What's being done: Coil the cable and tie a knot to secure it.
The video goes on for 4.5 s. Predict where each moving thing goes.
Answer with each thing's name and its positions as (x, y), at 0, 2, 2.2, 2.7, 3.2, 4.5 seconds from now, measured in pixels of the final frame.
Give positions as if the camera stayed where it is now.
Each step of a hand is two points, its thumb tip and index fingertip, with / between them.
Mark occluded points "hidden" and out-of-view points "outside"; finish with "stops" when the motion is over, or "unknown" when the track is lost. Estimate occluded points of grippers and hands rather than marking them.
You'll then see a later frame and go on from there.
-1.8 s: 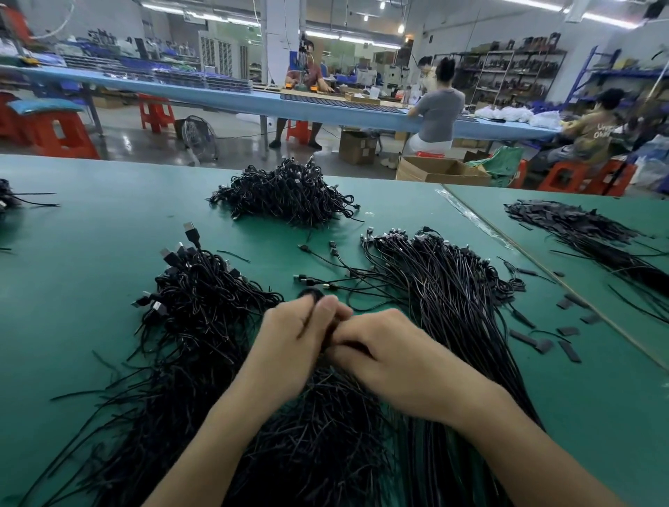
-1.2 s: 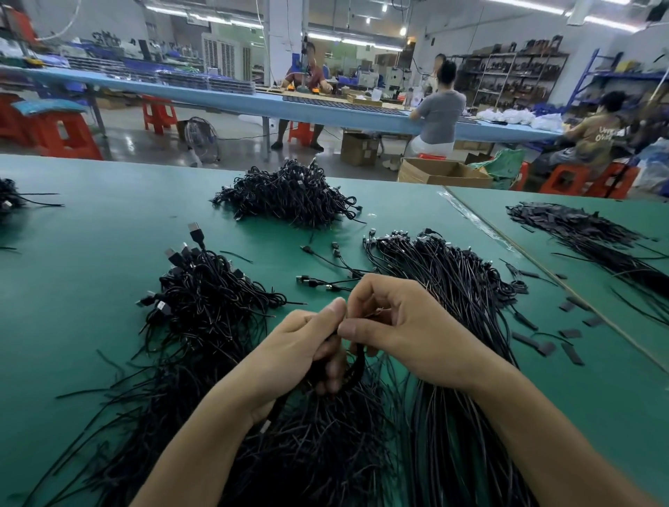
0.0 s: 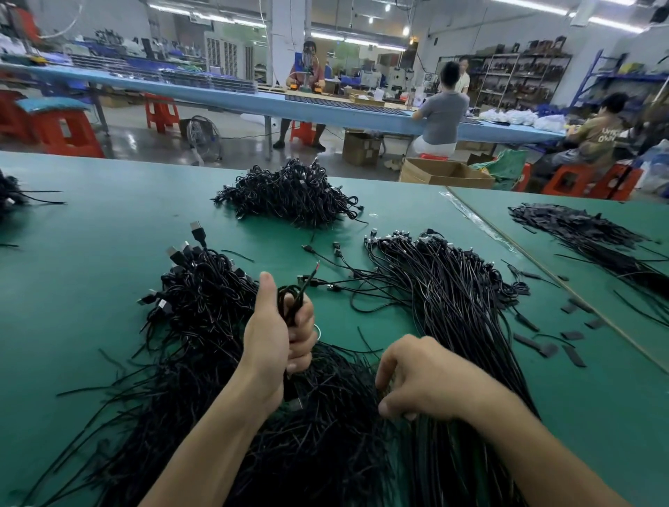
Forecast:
black USB cable: (290, 319) (300, 380) (326, 358) (327, 360) (322, 352) (345, 303)
black twist tie: hidden (323, 322) (329, 333) (332, 350) (341, 312) (351, 310)
left hand: (271, 268)/(302, 328) (370, 339)/(350, 352) (369, 391)/(354, 364) (364, 391)/(350, 379) (349, 329)/(353, 317) (367, 316)/(335, 314)
right hand: (380, 408)/(379, 391) (335, 337)/(342, 331) (328, 350)/(326, 328) (328, 351)/(316, 343) (344, 306)/(337, 303) (350, 309)/(372, 305)

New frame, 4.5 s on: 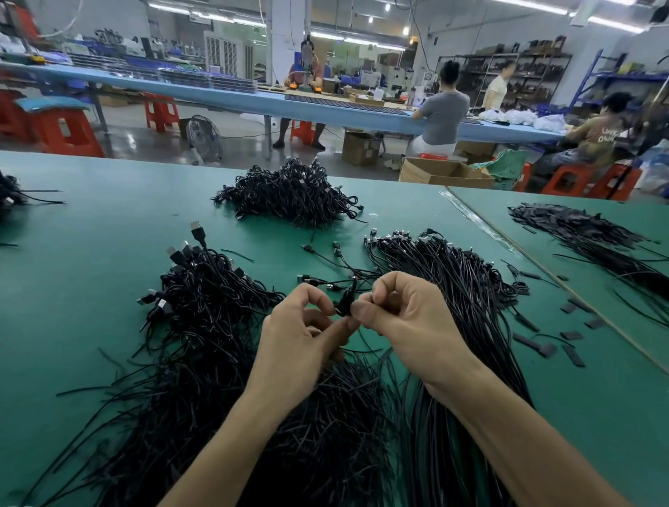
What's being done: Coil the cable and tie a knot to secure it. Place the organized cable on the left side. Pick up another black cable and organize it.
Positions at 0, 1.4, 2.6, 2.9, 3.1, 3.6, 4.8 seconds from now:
black USB cable: (344, 303) (331, 308) hidden hidden hidden hidden hidden
black USB cable: hidden hidden (331, 347) (335, 283) (352, 296) (354, 321) (292, 334)
black twist tie: (350, 310) (337, 321) hidden hidden hidden hidden hidden
left hand: (366, 317)/(334, 314) (339, 319)/(339, 297) (312, 344)/(341, 326) (278, 277)/(259, 313) (315, 299)/(287, 328) (346, 322)/(322, 343) (294, 270)/(324, 301)
right hand: (349, 310)/(371, 306) (341, 325)/(360, 315) (291, 342)/(302, 369) (406, 277)/(412, 308) (388, 300)/(390, 319) (356, 319)/(360, 336) (329, 326)/(334, 357)

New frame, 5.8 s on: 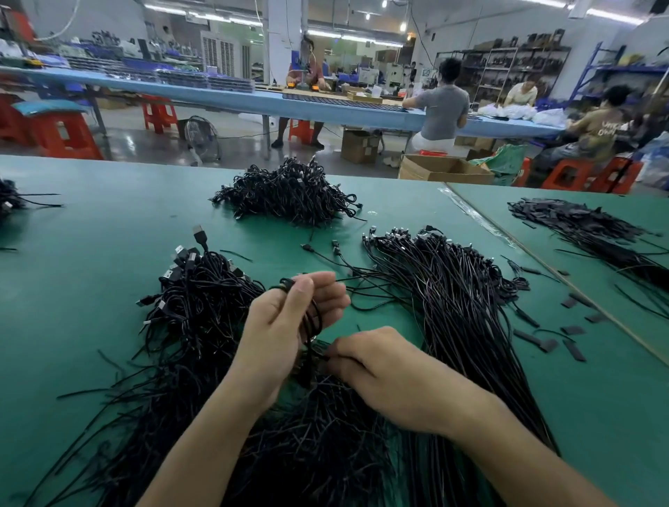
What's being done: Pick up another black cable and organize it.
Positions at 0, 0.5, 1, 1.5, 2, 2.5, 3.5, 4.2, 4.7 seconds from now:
black USB cable: (309, 322) (331, 338) (348, 353) (292, 310) (283, 308) (329, 325) (317, 366) (335, 370) (324, 331)
black twist tie: hidden hidden hidden hidden (360, 333) (353, 281) hidden hidden (340, 305)
left hand: (308, 282)/(337, 283) (344, 299)/(321, 366) (332, 288)/(334, 346) (284, 276)/(305, 324) (268, 273)/(294, 322) (333, 291)/(342, 310) (332, 283)/(323, 352) (374, 409)/(352, 392) (337, 322)/(372, 297)
right hand: (325, 359)/(339, 378) (344, 323)/(342, 318) (336, 310)/(338, 308) (360, 362)/(350, 352) (365, 357)/(355, 350) (342, 287)/(336, 278) (326, 339)/(325, 340) (334, 358)/(331, 362) (343, 301)/(357, 306)

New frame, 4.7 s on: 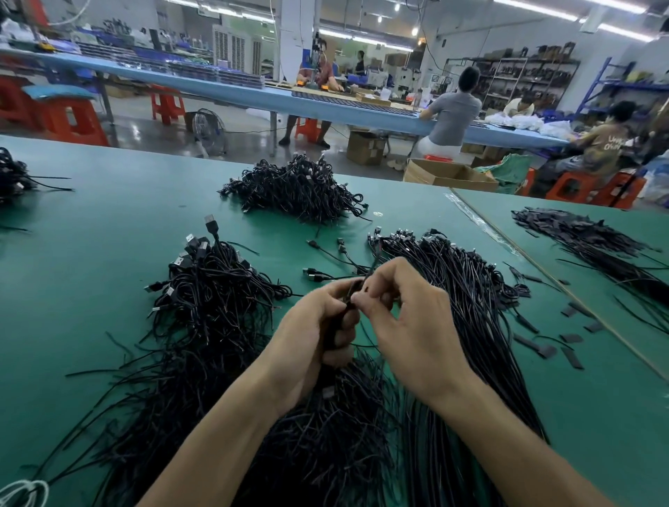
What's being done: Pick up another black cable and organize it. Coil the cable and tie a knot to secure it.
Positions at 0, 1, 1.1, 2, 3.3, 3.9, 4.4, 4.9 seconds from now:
black USB cable: (334, 324) (359, 292) (356, 299) (349, 293) (249, 290) hidden hidden hidden
black USB cable: hidden hidden hidden hidden (397, 302) (342, 287) (336, 296) (338, 301)
left hand: (348, 316)/(382, 294) (322, 262)/(341, 263) (320, 255)/(337, 270) (339, 268)/(358, 280) (271, 290)/(272, 274) (291, 278)/(267, 304) (326, 301)/(312, 320) (348, 298)/(365, 328)
right hand: (354, 296)/(369, 301) (367, 295)/(392, 298) (363, 301)/(393, 303) (352, 298)/(386, 301) (400, 302)/(390, 304) (403, 289)/(410, 308) (354, 291)/(349, 297) (351, 303)/(341, 312)

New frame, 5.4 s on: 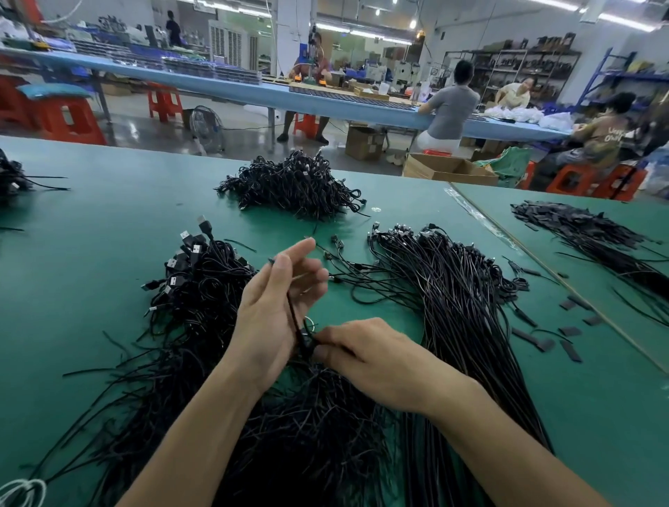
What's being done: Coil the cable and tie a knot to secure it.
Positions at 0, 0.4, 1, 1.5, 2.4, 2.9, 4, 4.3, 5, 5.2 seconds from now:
black USB cable: (296, 319) (333, 311) (301, 304) (311, 322) (331, 334) (339, 350) (291, 298) (307, 301) (318, 306) (314, 303)
black twist tie: hidden hidden hidden hidden hidden hidden hidden (353, 338) (300, 300) (288, 298)
left hand: (289, 261)/(320, 250) (332, 274)/(354, 335) (291, 260)/(311, 246) (334, 282)/(319, 337) (343, 291)/(345, 355) (336, 291)/(337, 338) (273, 264)/(308, 320) (308, 271)/(322, 313) (304, 262)/(349, 267) (299, 259)/(347, 267)
right hand: (312, 347)/(324, 359) (334, 286)/(343, 295) (317, 321)/(319, 346) (323, 290)/(332, 296) (331, 323)/(345, 322) (331, 314)/(341, 312) (366, 370)/(355, 371) (366, 346)/(364, 350) (330, 311)/(314, 300) (330, 309)/(338, 295)

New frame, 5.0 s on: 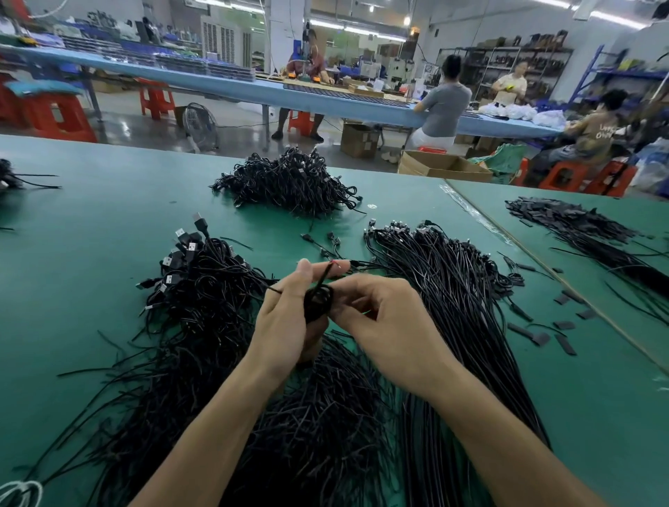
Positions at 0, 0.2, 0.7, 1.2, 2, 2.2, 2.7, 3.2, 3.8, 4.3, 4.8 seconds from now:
black USB cable: (317, 303) (313, 301) (310, 358) (332, 346) (330, 320) (352, 280) (344, 290) (356, 294) (328, 328) (349, 298) (311, 292)
black twist tie: (298, 298) (286, 296) (307, 312) (328, 329) (341, 295) (355, 281) (347, 297) (358, 296) (344, 325) (354, 300) (322, 304)
left hand: (302, 259)/(347, 264) (297, 256)/(345, 264) (332, 318)/(336, 344) (371, 390)/(353, 356) (341, 314)/(359, 299) (344, 293)/(350, 273) (306, 261)/(335, 267) (368, 307)/(337, 294) (345, 272)/(340, 285) (362, 307)/(330, 307) (327, 297)/(313, 278)
right hand: (329, 308)/(313, 298) (328, 306)/(336, 292) (337, 323)/(318, 331) (327, 328)/(314, 314) (345, 290)/(347, 299) (356, 279)/(352, 293) (345, 295)/(343, 310) (356, 292)/(357, 305) (339, 313)/(339, 324) (354, 288)/(354, 295) (337, 308)/(331, 312)

